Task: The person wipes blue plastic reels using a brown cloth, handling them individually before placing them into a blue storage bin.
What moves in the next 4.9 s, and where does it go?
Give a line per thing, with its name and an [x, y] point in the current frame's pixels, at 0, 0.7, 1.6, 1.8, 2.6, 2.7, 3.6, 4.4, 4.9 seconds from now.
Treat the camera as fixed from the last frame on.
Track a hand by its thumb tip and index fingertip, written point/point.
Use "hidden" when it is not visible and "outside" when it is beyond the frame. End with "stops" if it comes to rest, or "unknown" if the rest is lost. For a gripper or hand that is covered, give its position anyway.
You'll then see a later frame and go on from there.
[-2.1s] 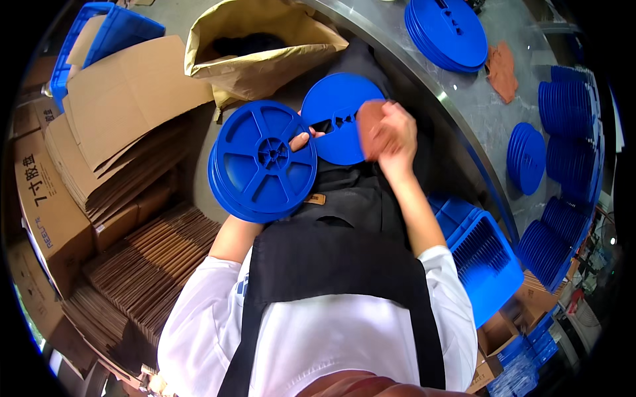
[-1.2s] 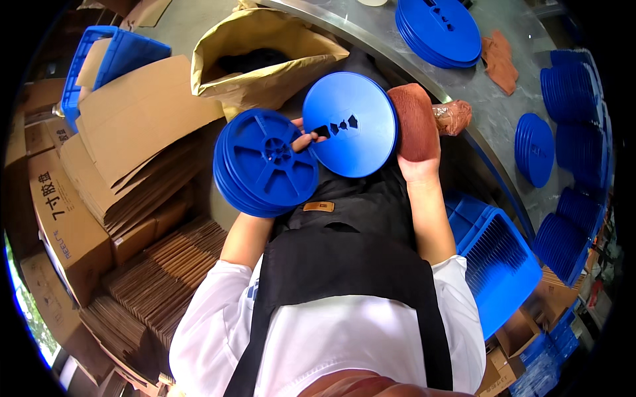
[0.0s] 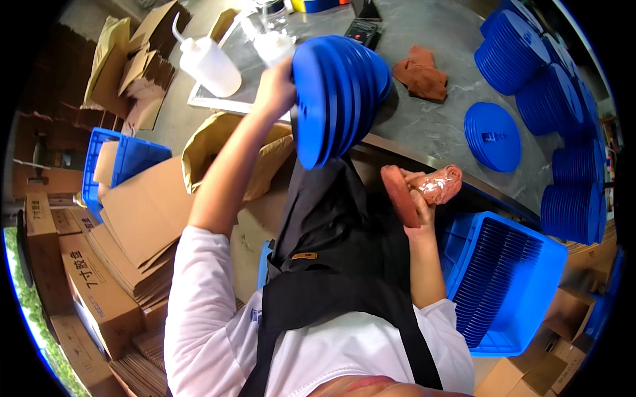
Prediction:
brown cloth wiping pad with handle: [417, 191] [503, 206] [434, 169] [364, 185] [357, 162] [364, 164] [274, 232] [298, 210] [274, 210]
small batch of blue plastic reels: [328, 101] [342, 69] stops
small batch of blue plastic reels: [493, 137] [493, 137] [384, 157] [316, 193] [299, 184] [296, 185] [299, 191] [276, 199] [276, 202]
left hand: [302, 77]/[304, 62] [324, 33]/[337, 7] [350, 170]/[330, 129] [281, 216]/[272, 188] [272, 208]/[261, 186] [274, 213]/[257, 188] [248, 229]/[263, 204] [259, 208]/[269, 187] [270, 207]/[263, 187]
right hand: [410, 195]/[405, 179] [516, 202]/[513, 180] [446, 177]/[437, 152] [379, 183]/[363, 168] [356, 157]/[352, 139] [352, 163]/[366, 135] [284, 221]/[273, 210] [294, 210]/[297, 190] [282, 214]/[273, 192]

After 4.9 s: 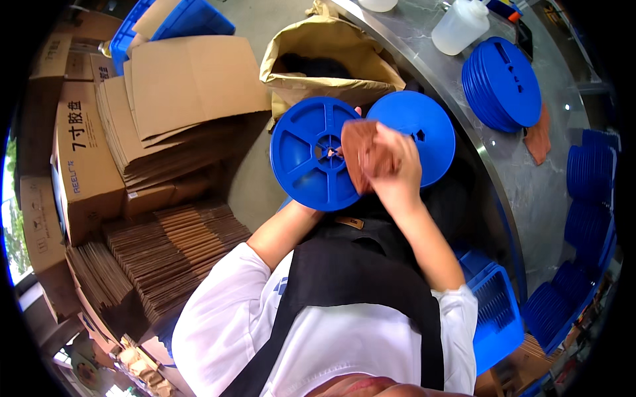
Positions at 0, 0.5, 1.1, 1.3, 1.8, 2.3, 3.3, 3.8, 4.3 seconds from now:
brown cloth wiping pad with handle: [365, 156] [362, 170] [357, 191] [435, 153] [369, 172] [363, 160] [356, 157] [428, 160] [366, 182]
small batch of blue plastic reels: [363, 147] [348, 158] [339, 160] [339, 160] [350, 153] [344, 157] hidden hidden hidden
left hand: [358, 149]/[355, 122] [355, 169]/[344, 136] [350, 166]/[345, 136] [351, 158]/[351, 128] [363, 154]/[357, 129] [361, 152]/[354, 127] unknown
right hand: [369, 165]/[378, 139] [379, 173]/[384, 157] [367, 183]/[363, 177] [427, 152]/[439, 140] [365, 175]/[381, 158] [366, 169]/[372, 144] [370, 159]/[369, 142] [425, 157]/[438, 147] [376, 178]/[376, 171]

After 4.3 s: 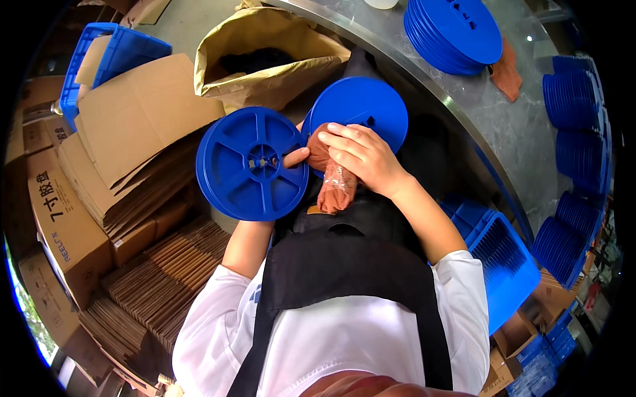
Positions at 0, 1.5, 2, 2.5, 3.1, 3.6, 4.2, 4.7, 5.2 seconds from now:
brown cloth wiping pad with handle: [331, 167] [362, 167] [352, 155] [321, 163] [425, 121] [270, 197] [378, 121] [316, 105] [404, 123]
small batch of blue plastic reels: hidden [296, 150] [291, 161] [286, 164] [294, 153] [299, 144] [295, 168] [291, 167] [292, 162]
right hand: [341, 160]/[338, 152] [362, 171]/[366, 153] [356, 151]/[360, 141] [331, 154]/[328, 146] [421, 117]/[414, 104] [275, 188]/[269, 170] [375, 124]/[387, 111] [334, 115]/[332, 91] [394, 120]/[407, 106]

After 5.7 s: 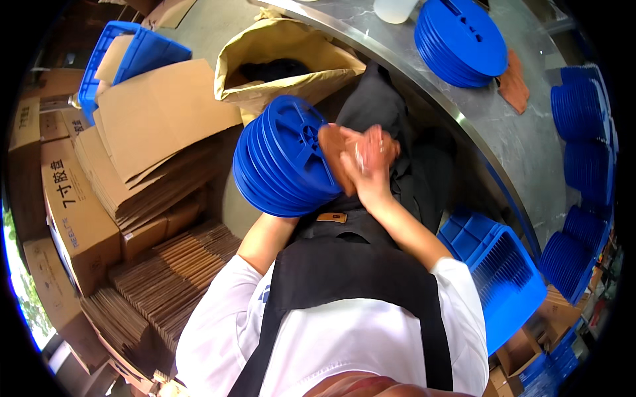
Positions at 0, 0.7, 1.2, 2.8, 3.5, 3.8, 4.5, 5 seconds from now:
brown cloth wiping pad with handle: [353, 155] [480, 165] [492, 188] [485, 171] [506, 204] [541, 186] [533, 198] [536, 201]
small batch of blue plastic reels: [288, 157] [361, 77] [426, 8] hidden [479, 28] stops
single blue plastic reel: hidden hidden hidden [485, 25] [509, 38] [524, 115] [519, 127] [525, 133]
left hand: [325, 144]/[333, 131] [410, 61]/[413, 40] outside [436, 25]/outside outside [509, 49]/[506, 48] [497, 95]/[487, 45] [506, 133]/[510, 54]
right hand: [341, 156]/[349, 136] [476, 166]/[475, 150] [492, 189]/[492, 175] [491, 177]/[484, 153] [519, 210]/[520, 185] [555, 195]/[557, 158] [542, 217]/[547, 173] [545, 224]/[548, 177]

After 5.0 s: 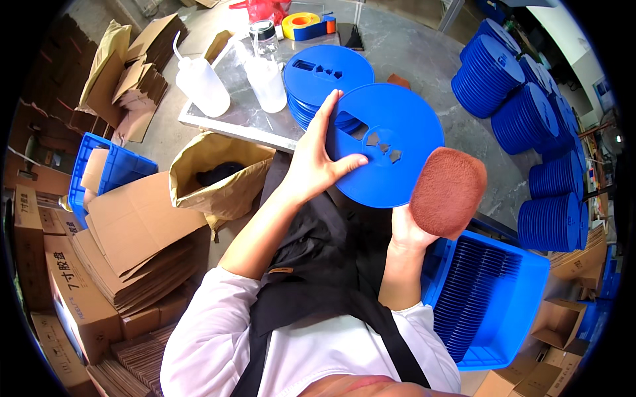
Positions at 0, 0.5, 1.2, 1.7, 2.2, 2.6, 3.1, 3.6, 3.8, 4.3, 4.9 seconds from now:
brown cloth wiping pad with handle: [447, 193] [446, 198] [399, 73] [456, 122] [478, 126] [479, 126] [478, 176] [470, 218] [512, 222] [538, 155] [481, 210]
single blue plastic reel: [384, 145] [379, 149] [330, 72] stops
tall stack of blue plastic reels: [486, 77] [486, 77] [486, 77] [486, 77] [486, 77] [484, 75] [483, 109] [481, 142] [478, 141] [495, 158] [495, 158]
small batch of blue plastic reels: hidden hidden hidden hidden hidden hidden hidden hidden hidden [509, 131] [441, 162]
left hand: [366, 157]/[337, 92] [331, 127]/[327, 102] [287, 50]/[289, 50] [310, 73]/[312, 52] [437, 57]/[436, 63] [451, 54]/[456, 65] [451, 85]/[455, 96] [474, 126]/[478, 129] [469, 102]/[475, 109] [492, 103]/[477, 107] [388, 159]/[390, 127]
right hand: [468, 207]/[449, 164] [468, 212]/[450, 166] [416, 79]/[397, 63] [467, 127]/[464, 106] [490, 129]/[483, 117] [489, 131]/[483, 118] [487, 183]/[482, 165] [480, 229]/[474, 204] [522, 235]/[522, 210] [546, 166]/[540, 154] [498, 213]/[494, 176]

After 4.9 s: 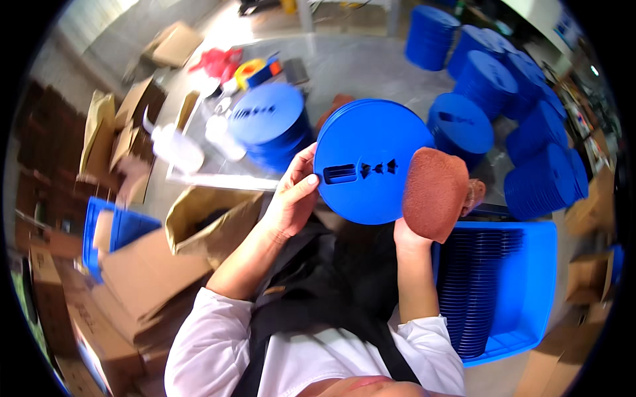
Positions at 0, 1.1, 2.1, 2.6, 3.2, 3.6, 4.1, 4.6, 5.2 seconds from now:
brown cloth wiping pad with handle: [436, 195] [302, 217] [297, 206] [210, 241] [260, 271] [236, 259] [315, 204] [229, 300] [298, 217]
small batch of blue plastic reels: [374, 163] [274, 238] [267, 236] [249, 254] [250, 264] [249, 267] [249, 264] [246, 254] [246, 266]
left hand: [316, 176]/[322, 147] [254, 263]/[244, 245] [256, 246]/[244, 231] [245, 249]/[245, 232] [251, 264]/[240, 244] [251, 266]/[243, 247] [248, 257]/[242, 239] [247, 249]/[241, 231] [249, 256]/[240, 241]
right hand: [452, 192]/[443, 157] [300, 221]/[302, 203] [270, 222]/[274, 206] [221, 245]/[207, 222] [270, 268]/[259, 255] [254, 256]/[235, 243] [302, 208]/[312, 194] [231, 293]/[219, 279] [293, 220]/[295, 202]

